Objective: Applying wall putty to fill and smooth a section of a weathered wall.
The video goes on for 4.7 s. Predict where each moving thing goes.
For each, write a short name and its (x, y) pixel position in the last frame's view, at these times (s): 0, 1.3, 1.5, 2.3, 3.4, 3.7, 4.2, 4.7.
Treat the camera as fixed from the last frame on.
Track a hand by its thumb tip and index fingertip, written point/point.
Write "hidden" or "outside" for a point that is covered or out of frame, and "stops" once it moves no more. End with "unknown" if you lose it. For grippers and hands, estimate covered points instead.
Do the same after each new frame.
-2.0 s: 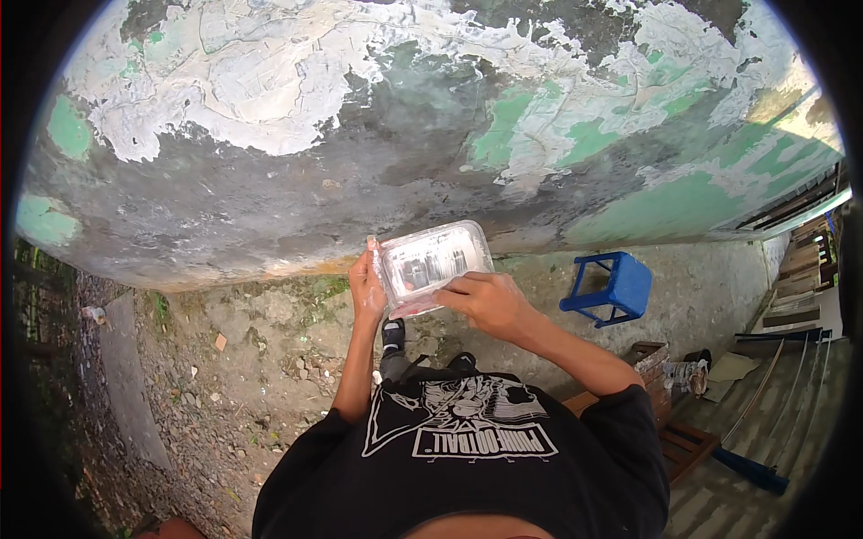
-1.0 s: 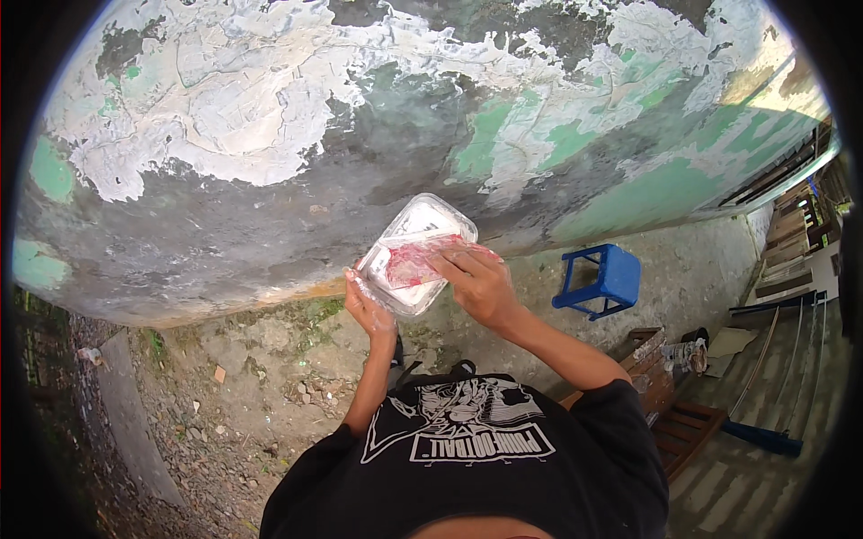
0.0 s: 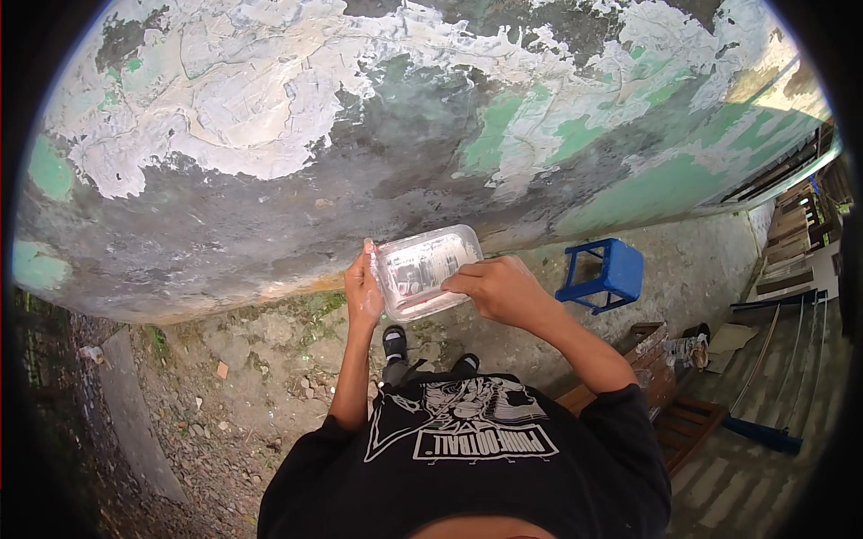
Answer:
clear plastic putty tray: (427, 269) (413, 249) (400, 236) (321, 219) (307, 233) (313, 235) (312, 238) (313, 242)
red patterned plastic scraper: (431, 295) (443, 236) (483, 211) (457, 148) (421, 167) (456, 158) (455, 174) (420, 190)
left hand: (366, 246)/(387, 259) (356, 223)/(378, 232) (345, 214)/(364, 219) (272, 211)/(288, 208) (261, 226)/(276, 227) (266, 226)/(281, 224) stops
right hand: (470, 294)/(452, 289) (465, 253)/(459, 239) (488, 222)/(489, 206) (447, 172)/(464, 159) (412, 187)/(429, 169) (441, 179)/(460, 164) (438, 194)/(455, 178) (415, 210)/(430, 194)

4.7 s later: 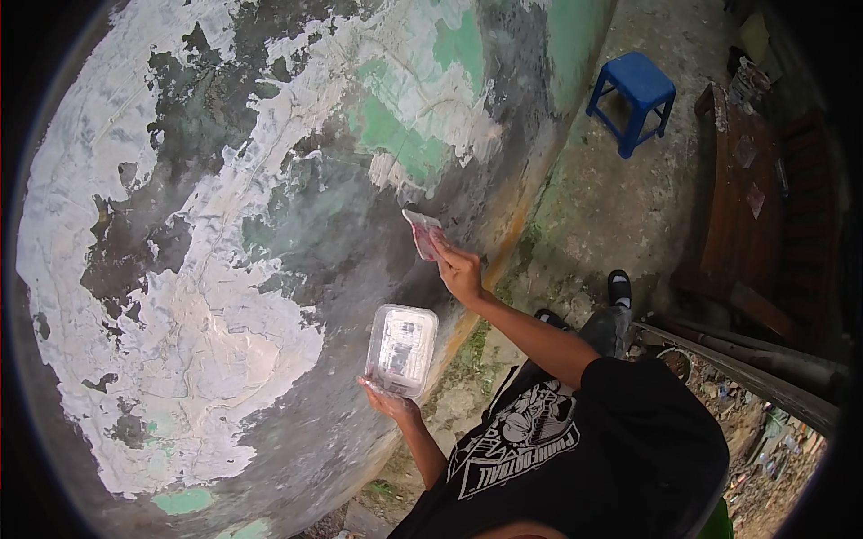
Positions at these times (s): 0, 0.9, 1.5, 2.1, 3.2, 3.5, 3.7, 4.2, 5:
clear plastic putty tray: (402, 350) (444, 312) (464, 306) (456, 306) (438, 298) (428, 308) (429, 334) (440, 368) (435, 375)
red patterned plastic scraper: (423, 234) (429, 323) (464, 339) (461, 346) (464, 231) (488, 174) (442, 195) (438, 234) (454, 196)
left hand: (360, 381)/(371, 366) (391, 327)/(412, 319) (404, 317)/(432, 312) (396, 320)/(427, 312) (376, 319)/(400, 307) (372, 338)/(391, 322) (383, 361)/(398, 346) (402, 392)/(415, 378) (402, 405)/(413, 387)
right hand: (439, 252)/(432, 230) (467, 305)/(448, 304) (502, 315)/(476, 319) (486, 324)/(471, 327) (479, 254)/(464, 234) (491, 196)/(486, 181) (459, 211)/(451, 194) (459, 243)/(450, 224) (459, 225)/(456, 202)

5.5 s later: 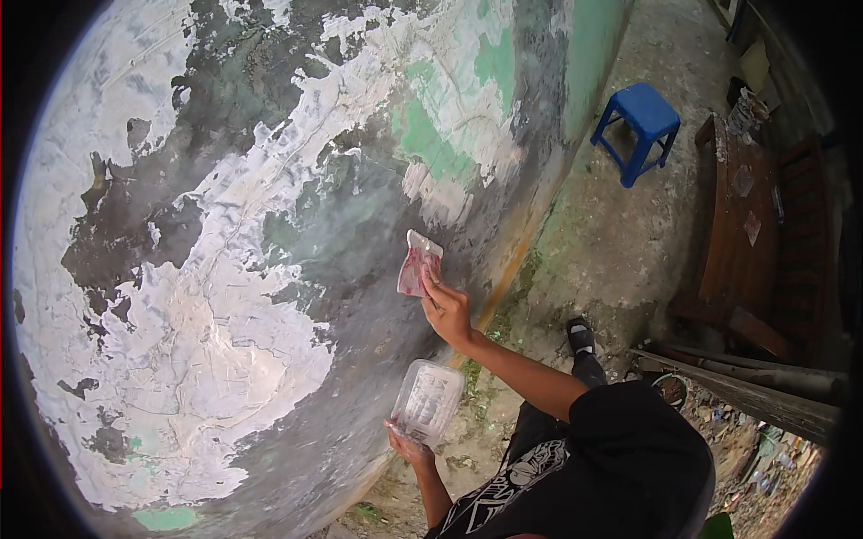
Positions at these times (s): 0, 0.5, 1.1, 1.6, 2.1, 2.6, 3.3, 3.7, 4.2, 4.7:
clear plastic putty tray: (427, 403) (428, 394) (433, 381) (437, 369) (462, 336) (462, 335) (452, 373) (447, 382) (442, 377) (439, 370)
red patterned plastic scraper: (419, 264) (424, 205) (415, 187) (418, 357) (477, 373) (460, 145) (444, 189) (400, 239) (401, 136) (424, 187)
right hand: (430, 290)/(427, 265) (428, 246)/(431, 217) (416, 230)/(419, 200) (450, 359)/(434, 349) (505, 352)/(484, 356) (467, 190)/(460, 171) (453, 229)/(443, 202) (417, 271)/(409, 246) (420, 188)/(414, 155) (435, 227)/(428, 193)

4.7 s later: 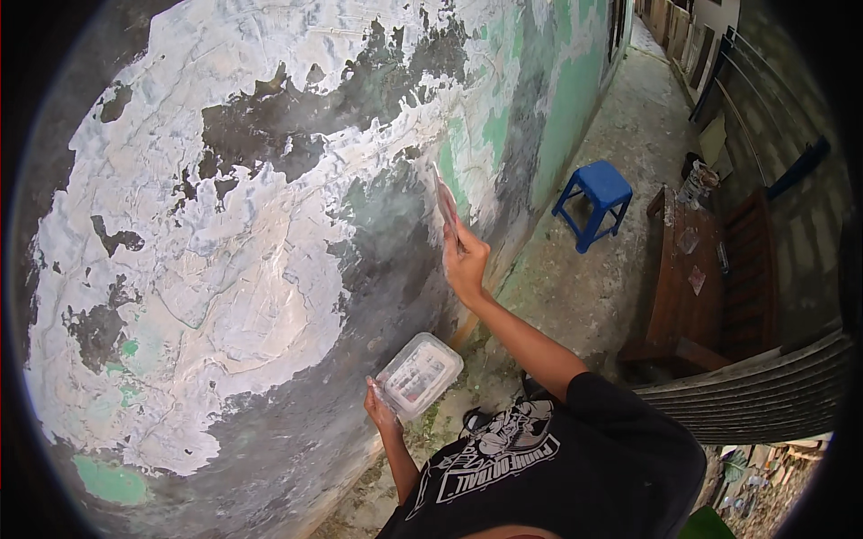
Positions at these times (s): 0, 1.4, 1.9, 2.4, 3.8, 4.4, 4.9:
clear plastic putty tray: (419, 375) (417, 379) (418, 380) (417, 384) (424, 394) (443, 385) (459, 388)
red patterned plastic scraper: (445, 202) (455, 195) (455, 228) (428, 283) (380, 207) (382, 206) (382, 188)
left hand: (369, 380)/(387, 378) (369, 376)/(385, 377) (370, 377)/(386, 378) (369, 385)/(385, 385) (378, 403)/(391, 398) (394, 394)/(410, 390) (412, 406)/(426, 399)
right hand: (446, 233)/(448, 206) (451, 234)/(456, 209) (450, 255)/(455, 233) (440, 305)/(438, 285) (397, 240)/(391, 210) (401, 233)/(395, 202) (396, 220)/(389, 190)

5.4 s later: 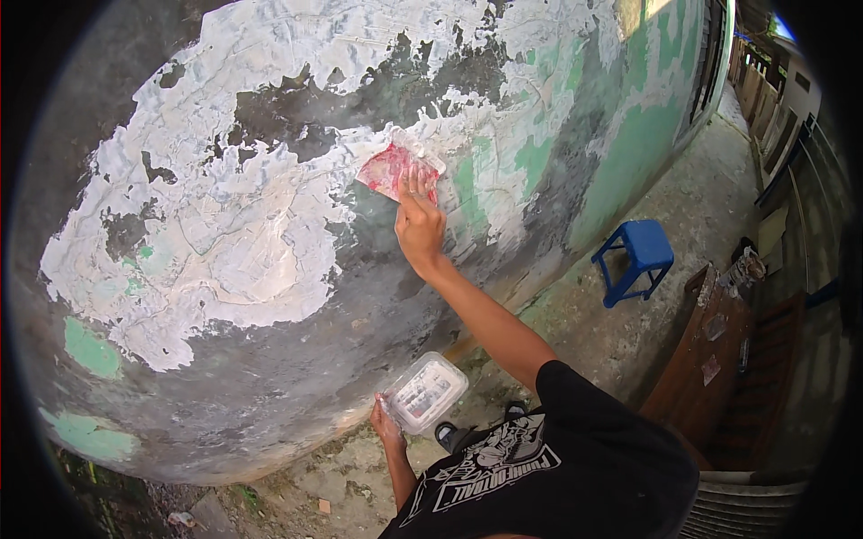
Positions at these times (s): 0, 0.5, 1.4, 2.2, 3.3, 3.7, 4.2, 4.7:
clear plastic putty tray: (425, 392) (423, 371) (432, 360) (439, 365) (406, 374) (409, 381) (408, 388) (403, 392)
red patterned plastic scraper: (401, 168) (410, 304) (434, 383) (438, 394) (386, 197) (439, 164) (397, 217) (350, 244)
left hand: (376, 397)/(391, 394) (371, 366)/(390, 366) (375, 356)/(401, 356) (380, 361)/(405, 362) (351, 382)/(370, 376) (355, 390)/(373, 387) (358, 396)/(375, 392) (355, 404)/(371, 399)
right hand: (408, 203)/(405, 176) (432, 318)/(420, 309) (471, 371)/(451, 370) (474, 376)/(453, 376) (394, 226)/(391, 201) (435, 204)/(437, 178) (417, 242)/(412, 220) (374, 258)/(361, 237)

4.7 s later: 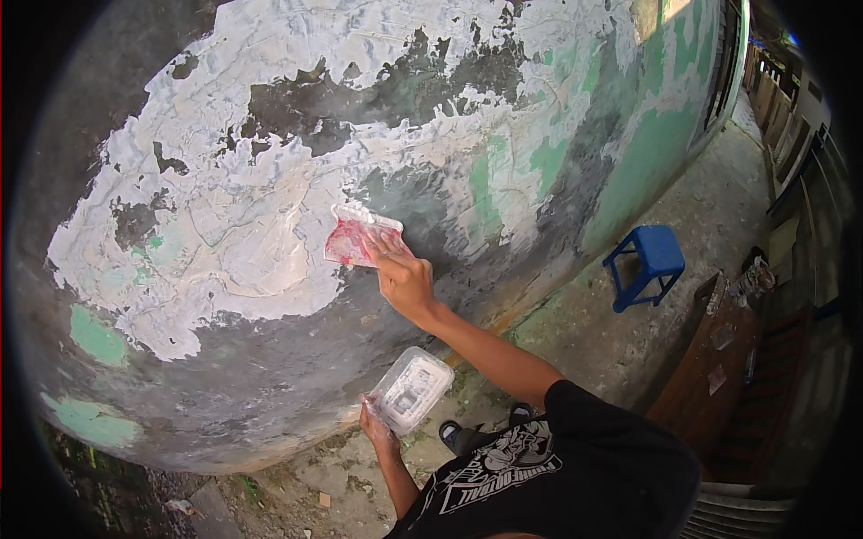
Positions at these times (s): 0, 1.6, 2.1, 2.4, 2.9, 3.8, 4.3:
clear plastic putty tray: (410, 389) (410, 399) (408, 404) (410, 407) (411, 410) (409, 412) (404, 421)
red patterned plastic scraper: (364, 239) (468, 200) (409, 247) (478, 193) (427, 246) (490, 200) (425, 278)
left hand: (361, 399)/(378, 395) (361, 407)/(378, 404) (361, 413)/(377, 409) (361, 418)/(377, 413) (364, 416)/(379, 414) (363, 419)/(379, 417) (362, 433)/(377, 429)
right hand: (387, 254)/(375, 233) (469, 235)/(475, 211) (416, 274)/(417, 247) (471, 224)/(481, 202) (432, 276)/(435, 250) (478, 235)/(488, 211) (431, 305)/(431, 282)

